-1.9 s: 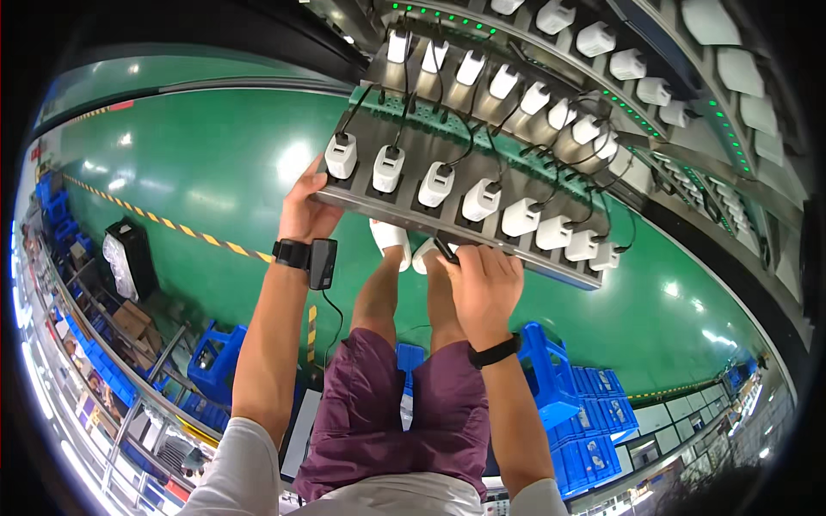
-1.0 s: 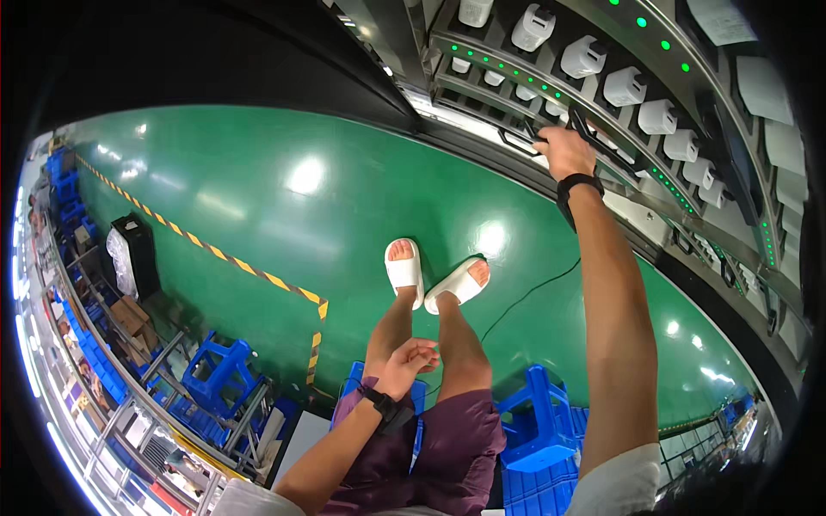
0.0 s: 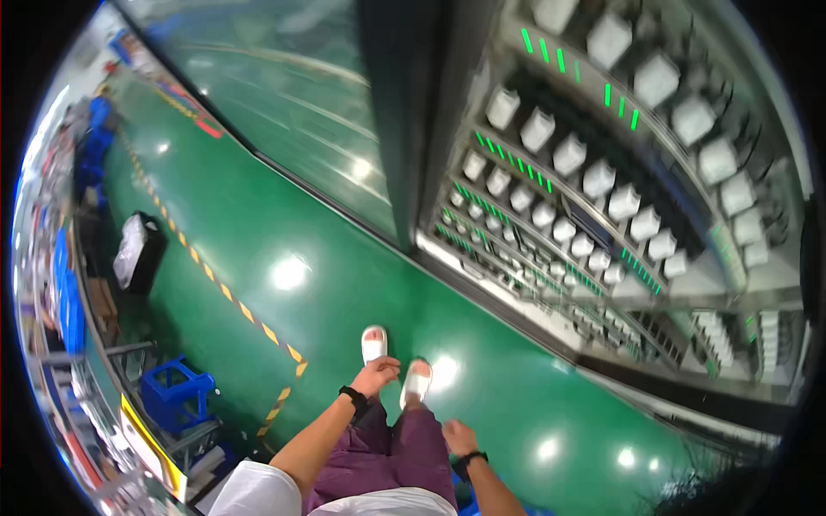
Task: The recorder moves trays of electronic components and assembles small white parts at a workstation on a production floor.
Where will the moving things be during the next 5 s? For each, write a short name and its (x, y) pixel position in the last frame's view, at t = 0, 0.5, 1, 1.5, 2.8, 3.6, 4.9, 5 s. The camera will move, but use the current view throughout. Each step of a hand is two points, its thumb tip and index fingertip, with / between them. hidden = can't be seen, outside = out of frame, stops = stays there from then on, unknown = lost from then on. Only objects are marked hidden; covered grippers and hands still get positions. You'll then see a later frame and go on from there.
white dual-port USB charger: hidden hidden hidden hidden (154, 444) (74, 437) (158, 453) (161, 457)
right hand: (443, 426)/(448, 426) (457, 297)/(451, 294) (284, 306)/(293, 299) (219, 262)/(226, 259) (149, 292)/(156, 285) (118, 346)/(121, 343) (124, 401)/(125, 399) (130, 417)/(130, 415)

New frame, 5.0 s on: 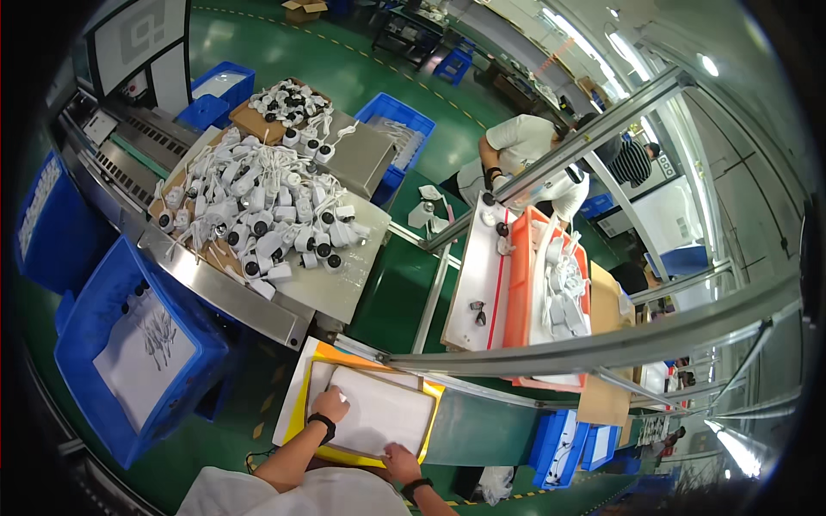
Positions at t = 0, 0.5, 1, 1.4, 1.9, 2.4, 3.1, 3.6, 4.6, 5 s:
white dual-port USB charger: (342, 397) (338, 404) (295, 309) (304, 312) (303, 321) (304, 319) (308, 313) (306, 336) (295, 418) (304, 428)
thin dark metal tool: hidden hidden hidden hidden hidden hidden hidden (322, 382) (307, 429) (312, 438)
left hand: (347, 404)/(340, 398) (347, 410)/(337, 405) (292, 315)/(294, 301) (300, 320)/(301, 304) (301, 329)/(300, 309) (300, 328)/(301, 308) (306, 320)/(306, 303) (311, 343)/(309, 330) (318, 427)/(309, 415) (321, 437)/(316, 424)
right hand: (381, 457)/(387, 450) (349, 426)/(377, 412) (359, 424)/(377, 421) (390, 270)/(398, 275) (431, 241)/(441, 240) (434, 237)/(439, 239) (429, 244)/(434, 247) (328, 368)/(343, 371) (313, 438)/(313, 430) (318, 444)/(320, 439)

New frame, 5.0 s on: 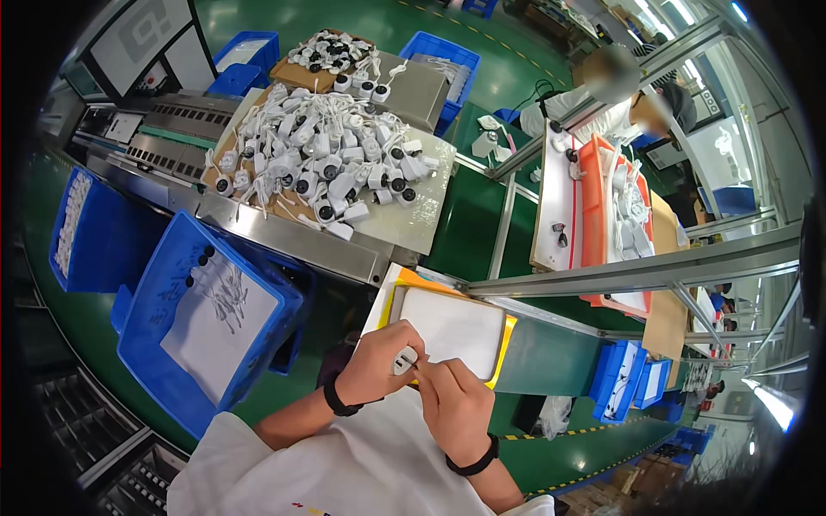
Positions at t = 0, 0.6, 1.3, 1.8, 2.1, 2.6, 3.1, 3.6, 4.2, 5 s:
right hand: (422, 373)/(425, 367) (424, 374)/(428, 377) (427, 377)/(431, 375) (423, 382)/(426, 375) (425, 385)/(427, 377) (430, 384)/(428, 378) (430, 388)/(427, 386) stops

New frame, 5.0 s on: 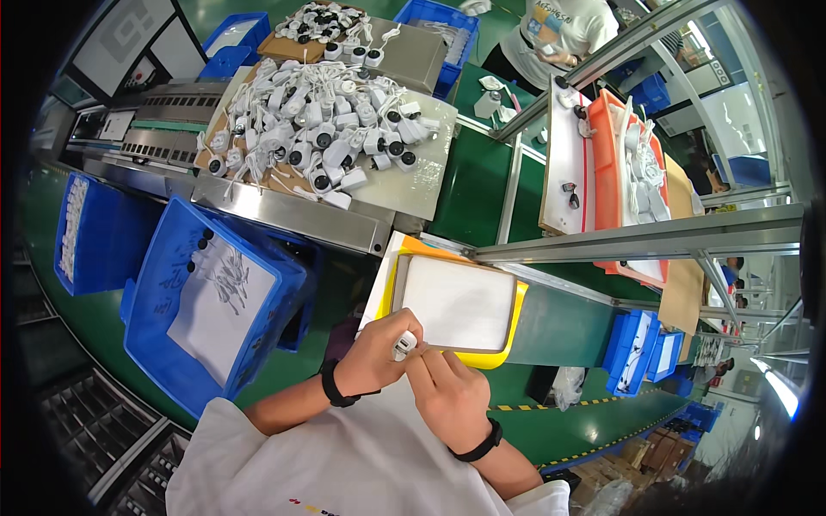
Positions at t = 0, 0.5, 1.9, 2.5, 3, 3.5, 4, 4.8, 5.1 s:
white dual-port USB charger: (404, 346) (403, 341) (398, 340) (393, 334) (402, 343) (410, 351) (410, 351) (414, 356) (415, 363)
thin dark metal tool: (410, 353) (410, 349) (409, 350) (422, 354) (426, 356) (421, 360) (420, 361) (424, 366) (424, 371)
left hand: (422, 350)/(416, 340) (422, 343)/(414, 334) (402, 336)/(411, 325) (415, 338)/(408, 322) (418, 347)/(419, 334) (423, 356)/(425, 345) (424, 356)/(425, 344) (429, 367)/(429, 351) (427, 373)/(429, 359)
right hand: (426, 365)/(420, 364) (426, 357)/(423, 357) (416, 358)/(421, 358) (423, 357)/(428, 353) (433, 362)/(437, 356) (433, 365)/(437, 362) (434, 365)/(431, 362) (442, 373)/(439, 364) (437, 379)/(436, 373)

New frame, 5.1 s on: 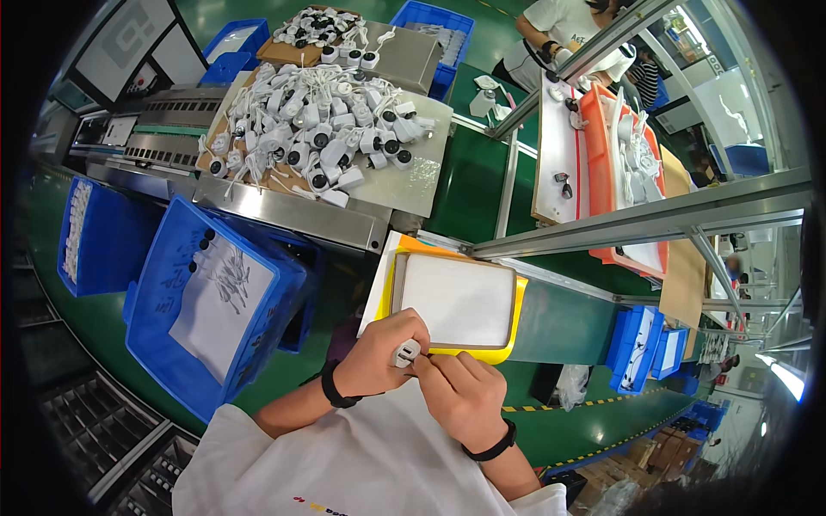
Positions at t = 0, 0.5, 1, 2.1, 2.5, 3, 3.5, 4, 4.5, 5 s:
white dual-port USB charger: (407, 353) (408, 360) (402, 351) (366, 302) (359, 289) (360, 243) (374, 205) (376, 199) (380, 205) (459, 123)
thin dark metal tool: (416, 361) (416, 368) (412, 360) hidden hidden (423, 265) (467, 142) (461, 106) stops
left hand: (420, 365)/(421, 349) (419, 369)/(421, 355) (416, 364)/(414, 351) (377, 314)/(374, 298) (369, 299)/(367, 284) (371, 255)/(362, 239) (377, 225)/(374, 204) (378, 229)/(374, 208) (382, 228)/(376, 206) (467, 129)/(459, 119)
right hand: (429, 369)/(427, 362) (428, 375)/(425, 367) (422, 372)/(418, 363) (455, 371)/(462, 373) (459, 334)/(452, 337) (420, 267)/(417, 262) (466, 149)/(471, 147) (451, 171)/(459, 170) (480, 290)/(494, 291) (477, 284)/(494, 288)

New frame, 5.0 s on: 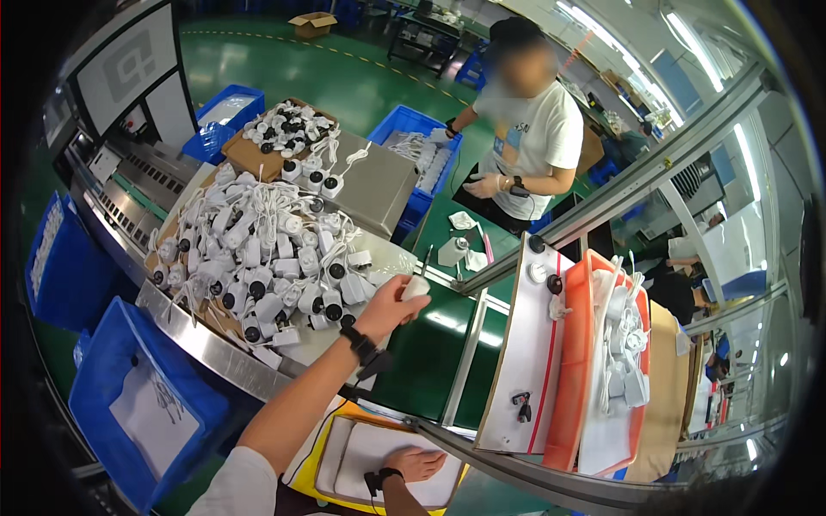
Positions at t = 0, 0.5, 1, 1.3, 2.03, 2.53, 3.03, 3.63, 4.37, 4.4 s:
white dual-port USB charger: (416, 289) (413, 287) (414, 291) (427, 289) (465, 259) (518, 211) stops
left hand: (422, 305)/(416, 287) (422, 297)/(416, 282) (415, 303)/(409, 288) (427, 297)/(423, 287) (467, 267)/(453, 262) (358, 379)/(356, 365) (311, 402)/(312, 391) stops

